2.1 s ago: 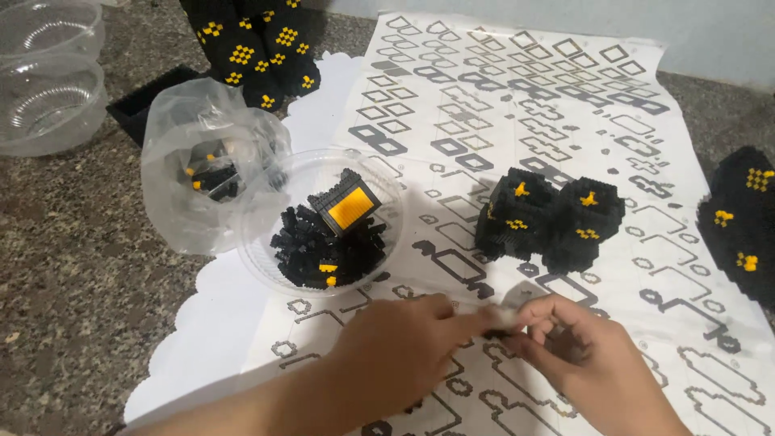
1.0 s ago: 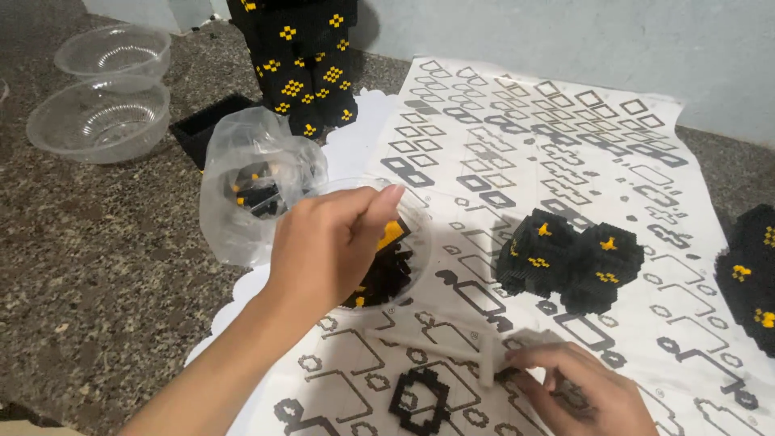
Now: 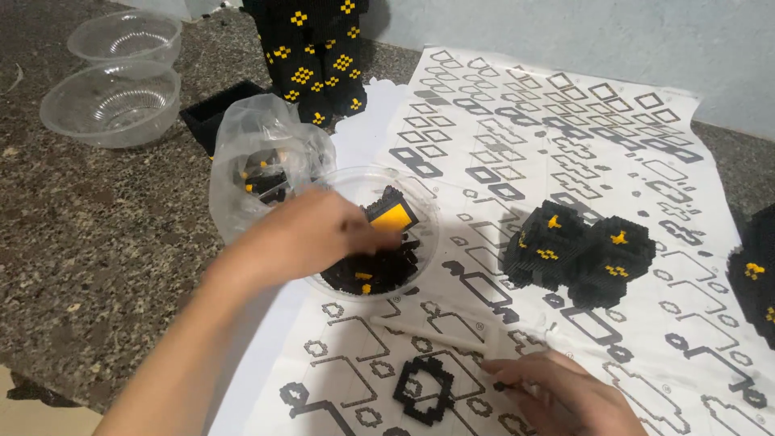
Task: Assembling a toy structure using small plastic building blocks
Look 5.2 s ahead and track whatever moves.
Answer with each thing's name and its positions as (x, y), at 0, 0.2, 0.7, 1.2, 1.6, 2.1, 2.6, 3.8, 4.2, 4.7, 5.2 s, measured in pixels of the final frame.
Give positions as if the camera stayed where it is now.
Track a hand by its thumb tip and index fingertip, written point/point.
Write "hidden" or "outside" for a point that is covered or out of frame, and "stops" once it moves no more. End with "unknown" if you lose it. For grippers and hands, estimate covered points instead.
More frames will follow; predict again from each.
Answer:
small black block strip assembly: (504, 384) (508, 379) (505, 382) (514, 379) (538, 356) (549, 343) stops
left hand: (404, 236)/(334, 257) (336, 278)/(365, 251) (334, 267)/(366, 262) (337, 268)/(362, 261) (368, 264)/(378, 250) (370, 275)/(400, 261) (393, 250)/(435, 225) (379, 258)/(396, 274) (355, 280)/(392, 285) (347, 274)/(383, 289) (371, 235)/(398, 235)
right hand: (506, 394)/(497, 382) (515, 387)/(500, 374) (505, 392)/(494, 373) (515, 395)/(508, 378) (548, 376)/(533, 341) (568, 358)/(542, 327) (569, 357)/(546, 329) stops

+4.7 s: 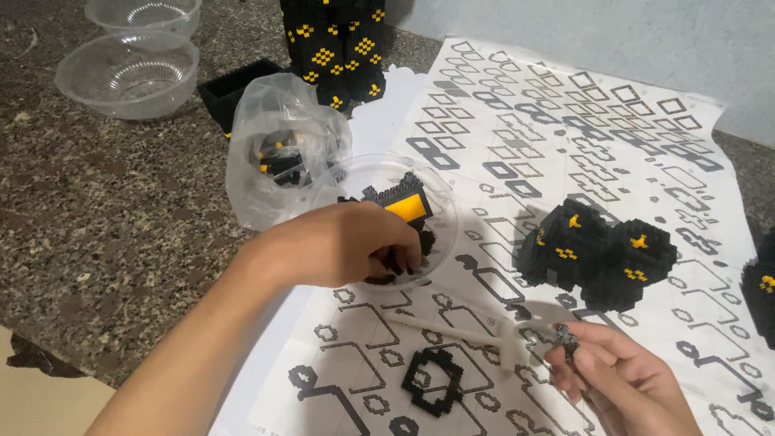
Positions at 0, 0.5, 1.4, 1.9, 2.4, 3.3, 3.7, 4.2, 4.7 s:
left hand: (366, 260)/(400, 277) (393, 221)/(422, 222) (409, 237)/(413, 235) (419, 232)/(422, 229) (403, 225)/(437, 216) (400, 257)/(415, 261) (385, 268)/(360, 266) (369, 270)/(372, 266) (360, 270)/(376, 256)
right hand: (581, 357)/(560, 330) (582, 361)/(564, 331) (569, 356)/(548, 330) (570, 361)/(557, 326) (573, 354)/(559, 333) (580, 354)/(567, 338) (579, 351)/(561, 318) (573, 352)/(566, 359) (581, 343)/(559, 347)

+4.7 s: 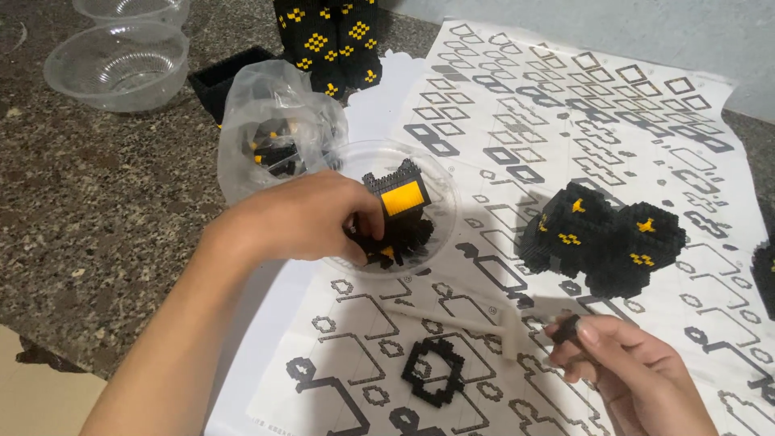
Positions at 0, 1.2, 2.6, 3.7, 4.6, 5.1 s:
small black block strip assembly: (566, 329) (562, 321) (565, 317) (558, 321) (548, 339) (547, 342)
left hand: (356, 260)/(372, 245) (344, 250)/(388, 250) (413, 219)/(392, 243) (435, 223)/(438, 228) (530, 337)/(569, 324) (534, 333)/(546, 326)
right hand: (585, 331)/(563, 335) (584, 342)/(563, 314) (582, 333)/(560, 309) (582, 337)/(564, 313) (563, 348)/(546, 332) (562, 354)/(547, 350)

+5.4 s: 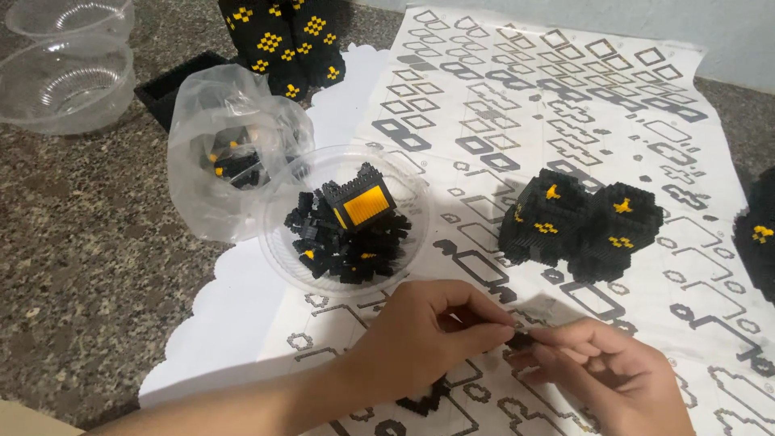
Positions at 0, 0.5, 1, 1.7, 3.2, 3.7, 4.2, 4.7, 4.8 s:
small black block strip assembly: (519, 342) (518, 342) (518, 343) (520, 350) (525, 361) (525, 365) (522, 360) stops
left hand: (504, 333)/(509, 328) (502, 332)/(506, 328) (503, 332)/(504, 328) (505, 339)/(507, 335) (511, 349)/(514, 344) (513, 353)/(518, 348) (510, 350)/(510, 348) (504, 341)/(505, 336) (505, 345)/(506, 339)
right hand: (539, 352)/(524, 346) (541, 354)/(524, 341) (546, 360)/(534, 337) (546, 365)/(532, 344) (545, 380)/(536, 362) (543, 387)/(535, 366) (542, 376)/(534, 361) (537, 378)/(529, 361) (531, 378)/(523, 364)

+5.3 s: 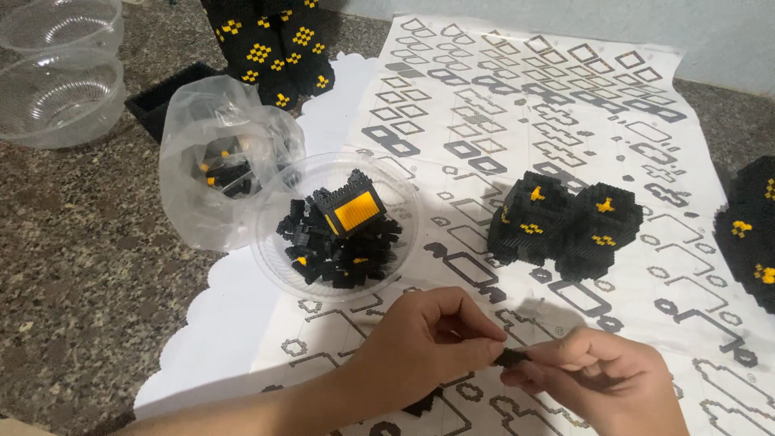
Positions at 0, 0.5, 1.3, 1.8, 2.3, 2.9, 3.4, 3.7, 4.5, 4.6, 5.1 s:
small white plastic mallet: hidden hidden hidden hidden hidden (518, 344) (522, 345) (507, 354) (484, 293) (481, 298) (436, 293)
small black block strip assembly: (512, 357) (515, 357) (511, 365) (509, 343) (505, 341) (515, 358) (514, 342) (513, 334) (501, 334) (499, 336) (508, 351)
left hand: (496, 348)/(495, 340) (501, 348)/(497, 341) (499, 358)/(489, 335) (487, 325)/(487, 317) (444, 321)/(464, 315) (480, 356)/(518, 327) (508, 358)/(533, 341) (495, 358)/(517, 351) (435, 320)/(496, 292) (451, 317)/(491, 296) (478, 343)/(492, 336)
right hand: (527, 372)/(527, 374) (533, 372)/(535, 372) (524, 387)/(527, 392) (541, 364)/(523, 353) (533, 352)/(518, 330) (528, 357)/(513, 338) (527, 361)/(517, 335) (521, 359)/(510, 336) (526, 354)/(529, 325) (527, 358)/(529, 328) (537, 369)/(543, 344)

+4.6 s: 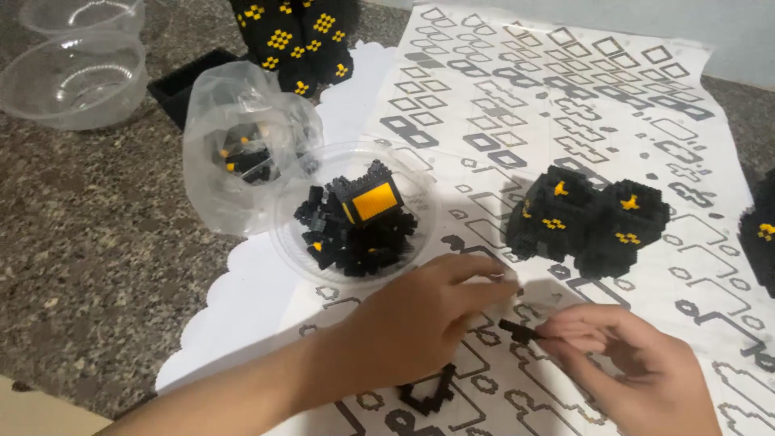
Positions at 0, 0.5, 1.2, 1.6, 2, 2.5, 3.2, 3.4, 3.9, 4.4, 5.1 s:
small white plastic mallet: (506, 291) (460, 284) stops
small black block strip assembly: (519, 331) (531, 346) (539, 346) (544, 345) (544, 354) (551, 343) (562, 326) (559, 325) (550, 329) (551, 334) (560, 325)
left hand: (475, 309)/(517, 289) (503, 335)/(517, 329) (509, 333)/(523, 330) (510, 335)/(524, 330) (514, 339)/(524, 339) (398, 175)/(409, 164) (360, 193)/(365, 201) (368, 208)/(363, 223) (382, 210)/(373, 231) (379, 214)/(378, 228) (385, 218)/(384, 227)
right hand: (548, 354)/(551, 324) (558, 364)/(566, 340) (567, 358)/(561, 341) (586, 351)/(565, 334) (559, 377)/(557, 352) (586, 354)/(572, 330) (590, 336)/(581, 323) (584, 332)/(578, 320) (572, 349)/(572, 331) (569, 356)/(582, 343) (585, 344)/(580, 301)

